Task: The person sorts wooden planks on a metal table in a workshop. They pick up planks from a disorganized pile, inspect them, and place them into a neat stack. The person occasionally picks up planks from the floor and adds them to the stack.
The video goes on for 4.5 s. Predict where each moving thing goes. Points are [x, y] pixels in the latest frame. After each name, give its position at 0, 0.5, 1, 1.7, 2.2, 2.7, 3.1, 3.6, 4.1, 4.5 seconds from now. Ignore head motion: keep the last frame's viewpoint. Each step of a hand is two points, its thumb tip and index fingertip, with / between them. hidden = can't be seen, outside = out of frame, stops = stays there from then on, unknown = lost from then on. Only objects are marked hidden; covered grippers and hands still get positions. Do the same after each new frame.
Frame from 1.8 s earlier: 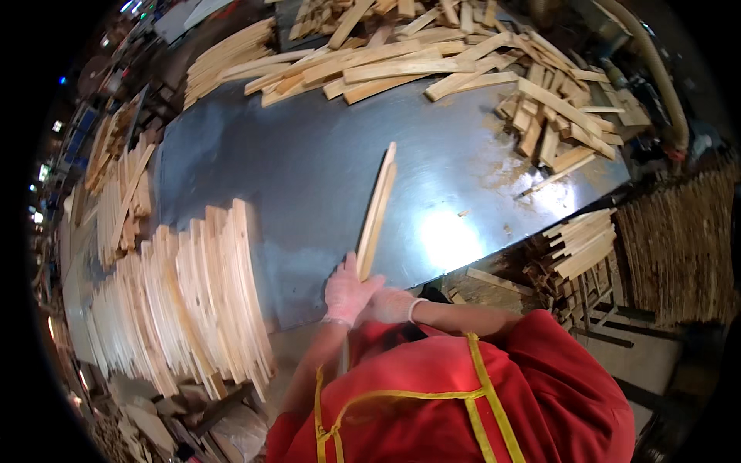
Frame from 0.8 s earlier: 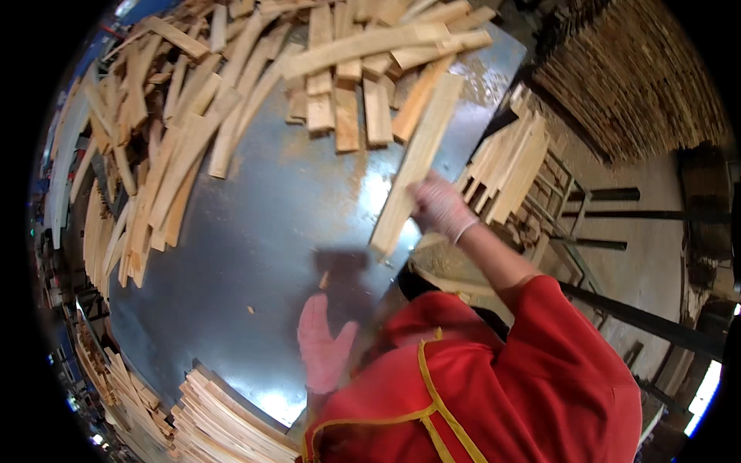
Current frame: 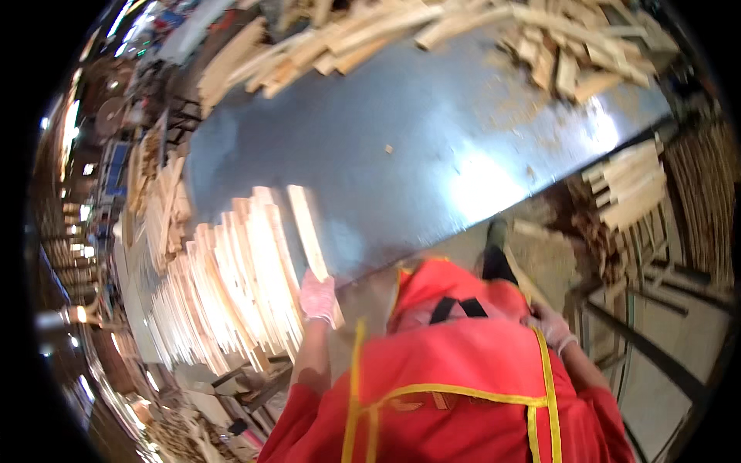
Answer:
pale wooden plank: [313, 249] [384, 97] hidden hidden hidden hidden hidden hidden hidden hidden
pale wooden plank: hidden [531, 287] [531, 287] [531, 287] [531, 287] [529, 287] [525, 311] [521, 315] [514, 337] [528, 347]
tan wooden plank: hidden hidden hidden [519, 283] [519, 283] [518, 287] [513, 311] [504, 317] [504, 333] [520, 340]
long pale wooden plank: [542, 233] [542, 233] [542, 233] [542, 233] [542, 233] [542, 233] [542, 233] [522, 289] [516, 328] [531, 339]
pale wooden slat: hidden hidden [475, 299] [475, 299] [475, 299] [475, 299] [475, 299] [475, 299] [479, 297] [483, 314]
left hand: [327, 281]/[311, 278] [385, 132]/[376, 123] [472, 258]/[477, 235] [406, 326]/[406, 309] [464, 348]/[469, 338] [495, 262]/[507, 256] [509, 289]/[514, 275] [491, 315]/[489, 304] [482, 305]/[482, 288] [488, 325]/[494, 306]
right hand: [523, 320]/[528, 305] [536, 329]/[542, 323] [521, 351]/[524, 337] [471, 413]/[493, 404] [480, 407]/[489, 401] [496, 357]/[497, 354] [516, 314]/[511, 309] [502, 324]/[497, 320] [499, 352]/[492, 347] [509, 361]/[502, 355]

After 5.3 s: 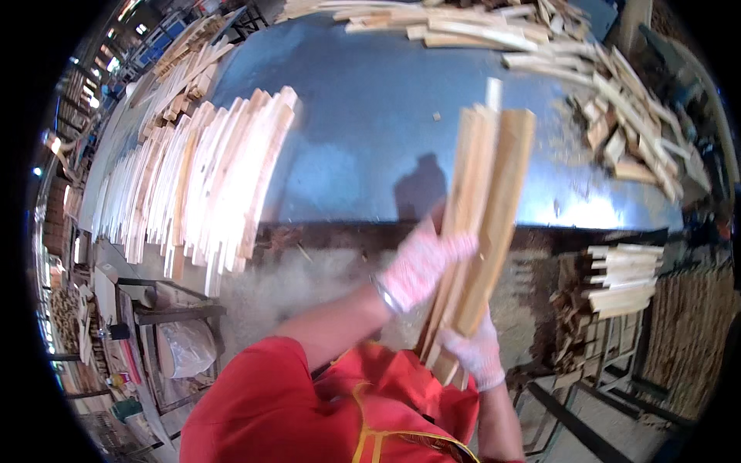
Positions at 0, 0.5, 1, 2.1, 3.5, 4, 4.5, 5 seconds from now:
pale wooden plank: [496, 237] [395, 142] [380, 149] hidden hidden hidden hidden hidden
tan wooden plank: [477, 243] [390, 146] [371, 149] hidden hidden hidden hidden hidden
long pale wooden plank: [477, 214] [388, 129] [377, 134] hidden hidden hidden hidden hidden
pale wooden slat: [460, 231] [375, 143] hidden hidden hidden hidden hidden hidden
knotty wooden slat: [452, 231] [366, 141] hidden hidden hidden hidden hidden hidden
bunch of loose wooden planks: [625, 133] [625, 133] [625, 133] [625, 133] [625, 117] [547, 103] [521, 85] [534, 89]
flat wooden plank: hidden hidden hidden hidden [569, 172] [371, 116] [511, 187] [481, 89]
left hand: [473, 236]/[466, 200] [407, 145]/[376, 123] [334, 150]/[321, 139] [362, 141]/[352, 107] [569, 126]/[565, 115] [470, 134]/[473, 134] [475, 163]/[456, 132] [471, 95]/[462, 81]
right hand: [441, 327]/[465, 292] [364, 199]/[388, 186] [390, 197]/[395, 186] [611, 245]/[607, 242] [622, 151]/[636, 170] [552, 121]/[572, 127] [523, 105]/[538, 81] [555, 107]/[562, 82]

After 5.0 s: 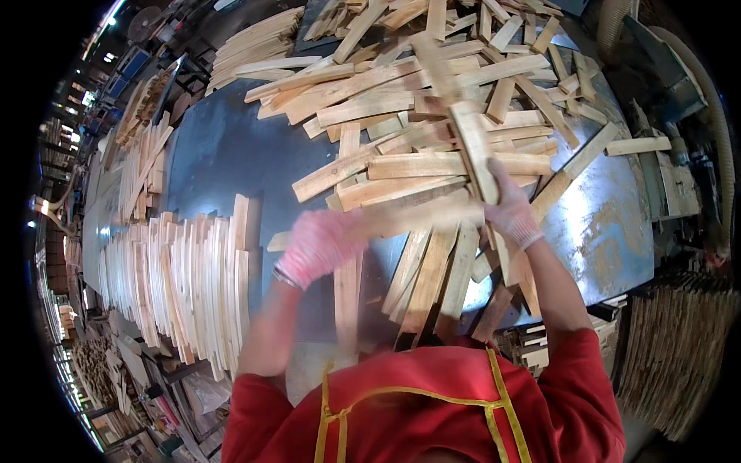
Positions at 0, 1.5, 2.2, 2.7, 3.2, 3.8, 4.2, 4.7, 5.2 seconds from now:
bunch of loose wooden planks: [452, 191] [504, 209] stops
pair of wooden slats: hidden [308, 263] [257, 289] hidden hidden hidden hidden hidden hidden
knotty wooden planks: [431, 278] [431, 278] [332, 266] [253, 276] [255, 271] [255, 271] [255, 271] hidden hidden
narrow pale wooden plank: hidden hidden hidden hidden [515, 203] [450, 242] [386, 255] [276, 280] [278, 278]
rough brown wooden plank: hidden hidden hidden hidden hidden [421, 234] [342, 252] [342, 252] [349, 243]
brown wooden plank: hidden hidden hidden hidden hidden hidden [372, 246] [365, 262] [328, 280]
left hand: [363, 240]/[358, 215] [320, 304]/[306, 293] [265, 316]/[247, 299] [265, 305]/[246, 290] [264, 301]/[245, 279] [268, 299]/[246, 277] [274, 298]/[253, 273] stops
right hand: [480, 206]/[499, 160] [309, 298]/[311, 264] [332, 276]/[352, 239] [264, 311]/[277, 284] [493, 202]/[524, 182] [431, 295]/[450, 259] [384, 303]/[407, 273] [279, 326]/[286, 302] [351, 282]/[375, 247]

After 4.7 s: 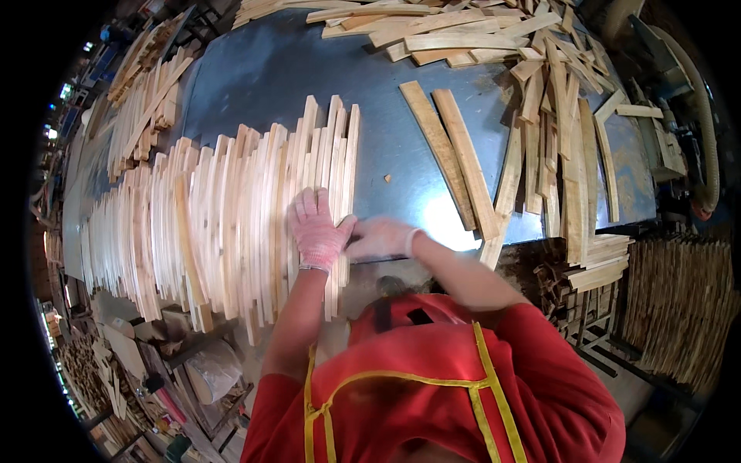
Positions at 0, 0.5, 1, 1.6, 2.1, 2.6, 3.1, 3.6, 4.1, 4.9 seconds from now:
rough brown wooden plank: [440, 154] [440, 151] [293, 209] [243, 216] [234, 223] [234, 223] hidden hidden hidden hidden
brown wooden plank: [468, 162] [448, 169] [381, 230] [281, 304] [281, 304] [281, 304] [384, 216] [343, 210] stops
thin pale wooden plank: hidden hidden hidden hidden [310, 231] [323, 200] hidden hidden hidden hidden
bundle of tan wooden slats: hidden hidden hidden hidden hidden hidden hidden hidden [564, 104] [534, 87]
left hand: [351, 215]/[321, 189] [356, 215]/[325, 188] [299, 235]/[301, 233] [243, 251]/[235, 243] [239, 267]/[226, 255] [319, 266]/[299, 255] [212, 267]/[193, 265] [298, 219]/[275, 194] [342, 219]/[331, 187] [343, 224]/[331, 190]
right hand: [360, 244]/[360, 221] [444, 189]/[463, 157] [410, 216]/[415, 194] [352, 226]/[358, 213] [407, 185]/[397, 175] [336, 160]/[326, 156] [406, 214]/[412, 186] [351, 222]/[356, 203] [559, 142]/[561, 138] [509, 78]/[525, 65]

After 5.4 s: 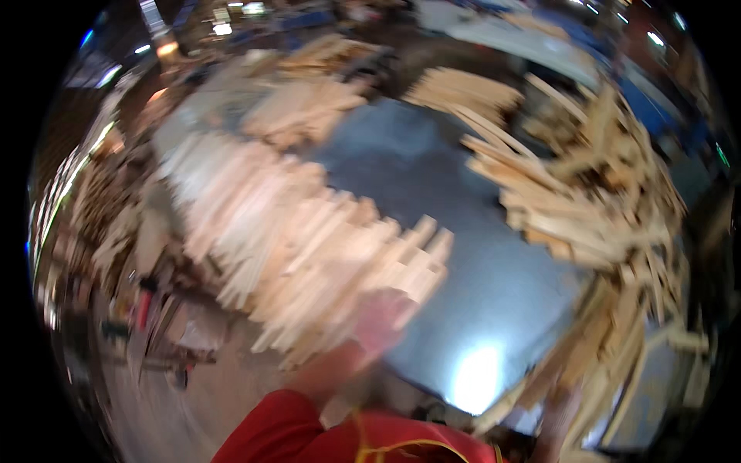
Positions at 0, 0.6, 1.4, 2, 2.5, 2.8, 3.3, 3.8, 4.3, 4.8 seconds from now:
bundle of tan wooden slats: [567, 353] [379, 281] hidden hidden hidden hidden hidden hidden hidden hidden
thin wooden slat: hidden hidden hidden [271, 241] [241, 224] [255, 244] [261, 234] hidden hidden hidden
left hand: [403, 329]/[409, 303] [389, 312]/[387, 300] [271, 264]/[263, 245] [281, 275]/[275, 260] [242, 244]/[240, 237] [254, 257]/[251, 252] [261, 252]/[257, 251] [280, 274]/[269, 245] [283, 272]/[273, 245] [382, 333]/[379, 301]
right hand: [558, 381]/[566, 373] [367, 371]/[396, 333] [436, 406]/[453, 394] [506, 399]/[519, 386] [478, 416]/[493, 400] [469, 433]/[482, 417] [445, 432]/[455, 425] [444, 436]/[459, 428] [461, 433]/[479, 423] [542, 373]/[563, 366]

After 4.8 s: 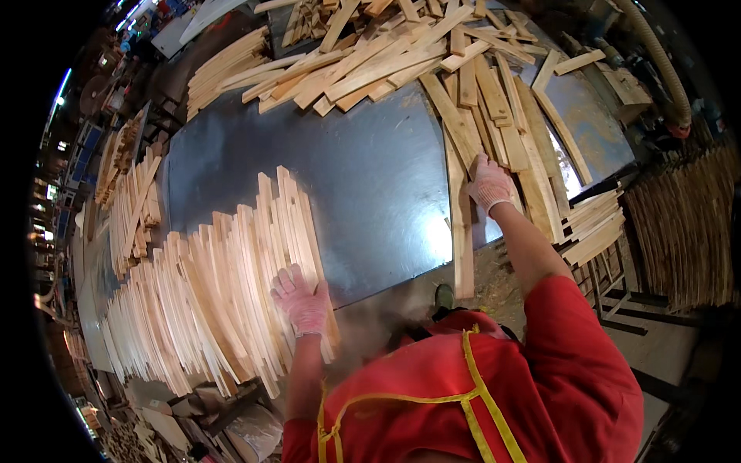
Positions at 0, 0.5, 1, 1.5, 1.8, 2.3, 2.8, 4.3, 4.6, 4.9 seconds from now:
long flat wooden plank: [461, 214] [461, 214] [443, 207] [329, 235] [338, 236] [338, 236] hidden hidden hidden hidden
tan wooden plank: [455, 125] [319, 230] [315, 226] [315, 226] hidden hidden hidden hidden hidden hidden
tan wooden plank: hidden [460, 133] [460, 133] [460, 133] [463, 124] [332, 255] [341, 251] [318, 251] stops
yellowish wooden plank: hidden hidden hidden hidden hidden hidden hidden [490, 87] [489, 109] [479, 142]
left hand: [321, 283]/[292, 264] [333, 276]/[301, 258] [334, 270]/[304, 250] [334, 263]/[307, 244] [337, 263]/[312, 240] [312, 271]/[297, 261] [355, 344]/[364, 341] [329, 277]/[297, 257] stops
right hand: [467, 183]/[479, 162] [357, 294]/[352, 281] [427, 228]/[442, 197] [347, 262]/[340, 243] [466, 156]/[474, 136] [349, 285]/[340, 269] [360, 277]/[354, 257] [485, 57]/[499, 49] [485, 100]/[495, 92] [474, 136]/[482, 124]

